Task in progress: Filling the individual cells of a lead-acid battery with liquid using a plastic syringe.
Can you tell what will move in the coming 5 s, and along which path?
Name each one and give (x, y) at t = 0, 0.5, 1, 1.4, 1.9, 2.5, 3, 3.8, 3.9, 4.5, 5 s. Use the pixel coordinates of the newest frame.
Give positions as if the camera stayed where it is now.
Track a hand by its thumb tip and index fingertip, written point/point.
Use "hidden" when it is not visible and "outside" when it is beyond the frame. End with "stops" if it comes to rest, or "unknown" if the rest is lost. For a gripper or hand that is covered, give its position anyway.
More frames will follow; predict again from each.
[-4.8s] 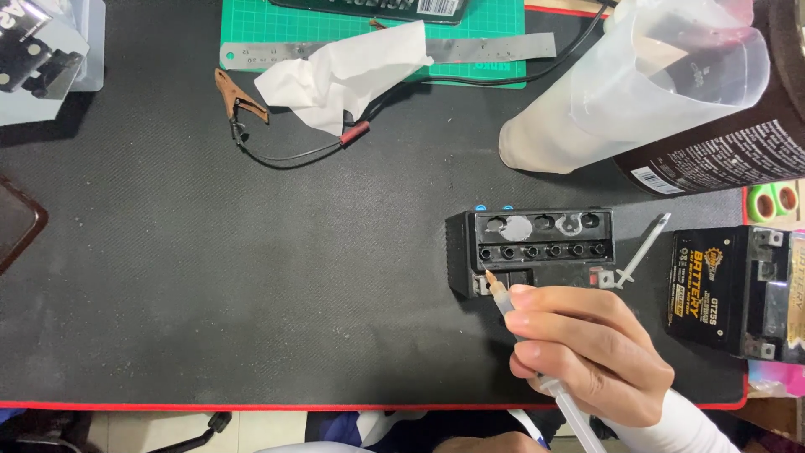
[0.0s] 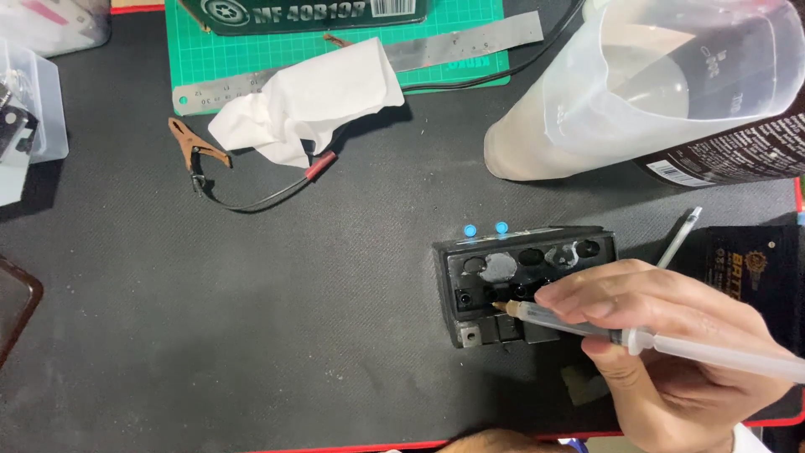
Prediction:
large clear plastic syringe with needle: (633, 340) (633, 358) (562, 384) (734, 398) (622, 340) (592, 353) (586, 341) outside outside hidden hidden
right hand: (588, 327)/(592, 326) (588, 349)/(595, 335) (567, 447)/(567, 420) (706, 370)/(696, 362) (588, 318)/(593, 332) (588, 328)/(703, 413) (592, 343)/(669, 368) unknown

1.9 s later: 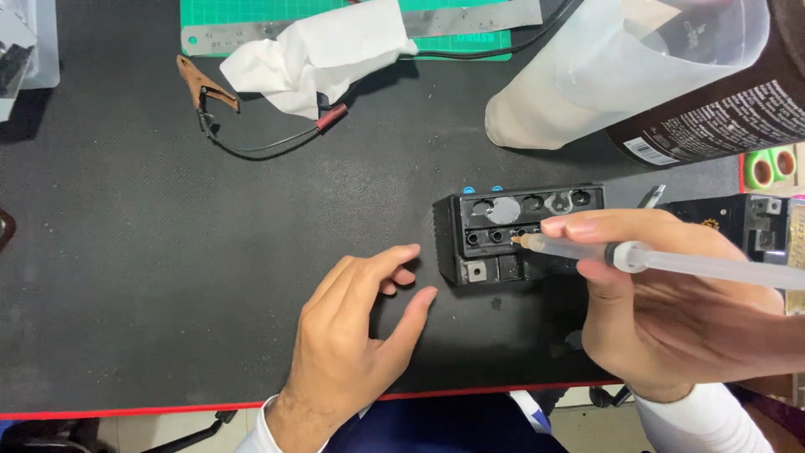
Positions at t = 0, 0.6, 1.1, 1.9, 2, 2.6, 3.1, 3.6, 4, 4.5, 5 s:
large clear plastic syringe with needle: (625, 257) (610, 250) (598, 252) outside outside hidden hidden hidden hidden hidden hidden
left hand: (429, 292)/(414, 255) (429, 289)/(417, 254) (428, 289)/(418, 258) (482, 333)/(480, 276) (516, 330)/(501, 270) outside outside outside outside outside outside
right hand: (595, 241)/(600, 252) (597, 246)/(719, 252) (602, 256)/(672, 261) unknown

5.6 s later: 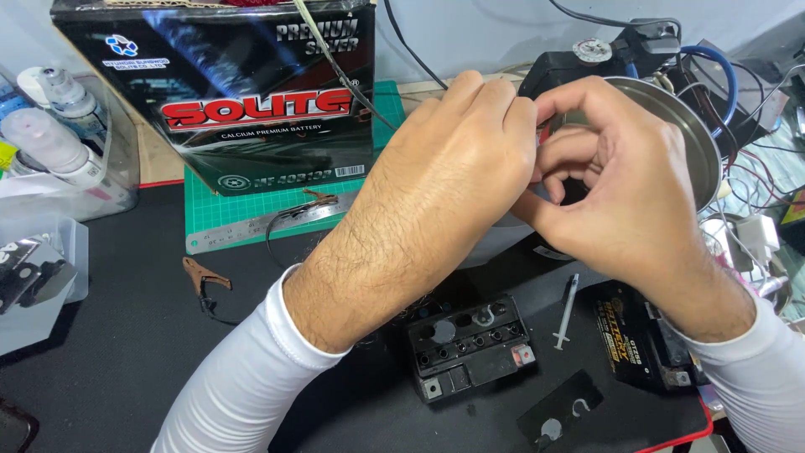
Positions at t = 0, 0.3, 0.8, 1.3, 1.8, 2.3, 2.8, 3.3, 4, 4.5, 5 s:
left hand: (475, 135)/(501, 144) (490, 120)/(503, 134) (497, 99)/(506, 126) (477, 131)/(503, 141) (513, 168)/(499, 160) (516, 155)/(510, 148) (537, 129)/(522, 129) (552, 134)/(524, 130) (510, 169)/(513, 156) (524, 147)/(525, 145) (548, 131)/(531, 130)
right hand: (513, 188)/(528, 133) (509, 189)/(525, 131) (500, 197)/(544, 174) (513, 202)/(523, 185) (507, 193)/(525, 114) (527, 188)/(535, 138) (505, 196)/(550, 179) (510, 193)/(547, 173) (504, 186)/(510, 170) (521, 183)/(539, 194) (511, 187)/(516, 190)

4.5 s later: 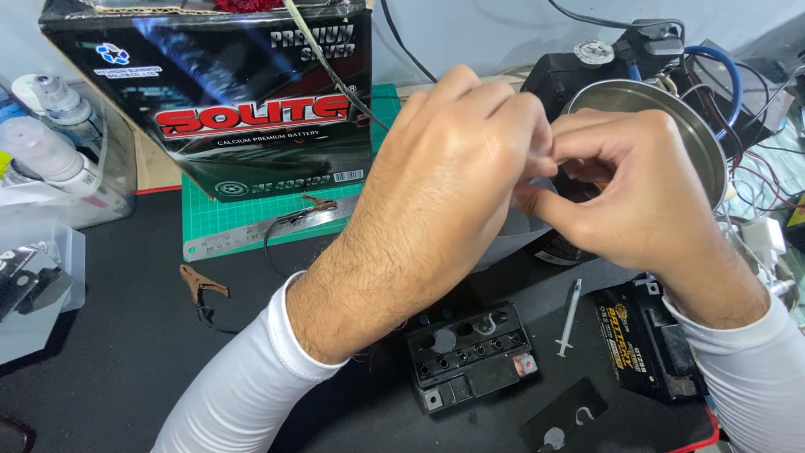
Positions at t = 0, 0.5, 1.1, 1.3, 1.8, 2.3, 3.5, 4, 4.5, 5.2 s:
left hand: (524, 156)/(525, 155) (548, 141)/(531, 140) (513, 149)/(526, 136) (509, 156)/(520, 139) (485, 173)/(525, 141) (487, 157)/(518, 139) (527, 140)/(520, 135) (495, 154)/(519, 132) (544, 141)/(524, 140) (548, 147)/(518, 144)
right hand: (521, 192)/(540, 203) (511, 196)/(515, 199) (513, 198)/(501, 188) (511, 200)/(503, 188) (501, 200)/(509, 188) (503, 190)/(512, 189) (499, 209)/(533, 196) (501, 211)/(533, 195) (500, 212)/(540, 195) (496, 212)/(544, 199)

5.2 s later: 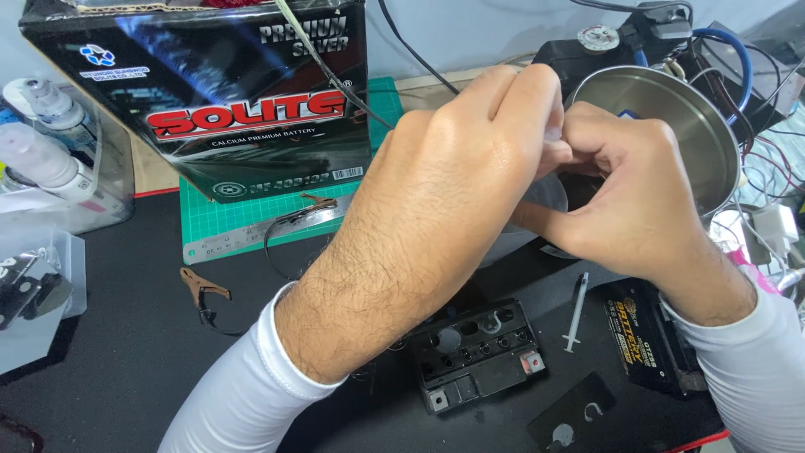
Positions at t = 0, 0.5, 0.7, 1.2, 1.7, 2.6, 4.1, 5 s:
large clear plastic syringe with needle: hidden hidden hidden hidden hidden hidden (526, 128) (591, 132)
left hand: (553, 139)/(521, 138) (497, 132)/(515, 137) (492, 127)/(516, 128) (492, 126)/(520, 125) (497, 132)/(521, 128) (503, 141)/(524, 131) (555, 143)/(506, 127) (648, 164)/(582, 102)
right hand: (500, 208)/(549, 194) (511, 201)/(563, 192) (507, 206)/(535, 192) (505, 206)/(530, 193) (503, 207)/(531, 195) (506, 208)/(534, 198) (504, 203)/(560, 199) (522, 192)/(568, 105)

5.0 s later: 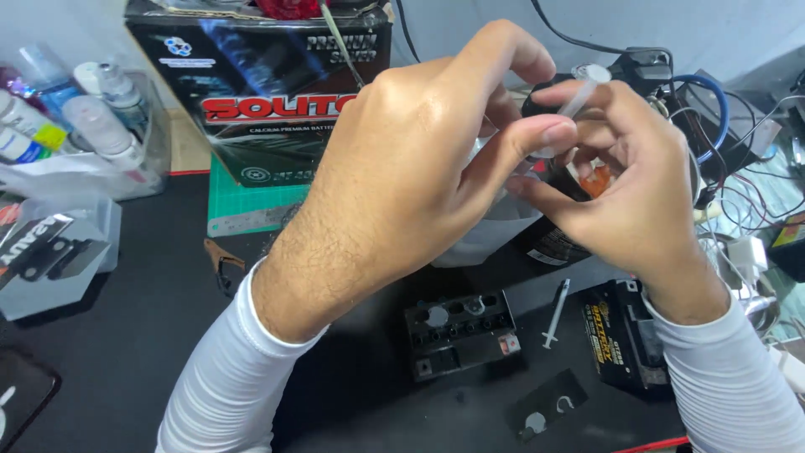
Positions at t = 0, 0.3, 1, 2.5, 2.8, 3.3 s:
large clear plastic syringe with needle: (556, 128) (558, 135) (542, 258) (492, 323) stops
left hand: (569, 129)/(529, 87) (484, 188)/(467, 147) (372, 316)/(385, 286) (418, 376)/(404, 309) stops
right hand: (503, 175)/(539, 106) (528, 164)/(565, 99) (509, 293)/(546, 266) (474, 330)/(466, 310) (475, 326)/(468, 310) (475, 323)/(469, 308)

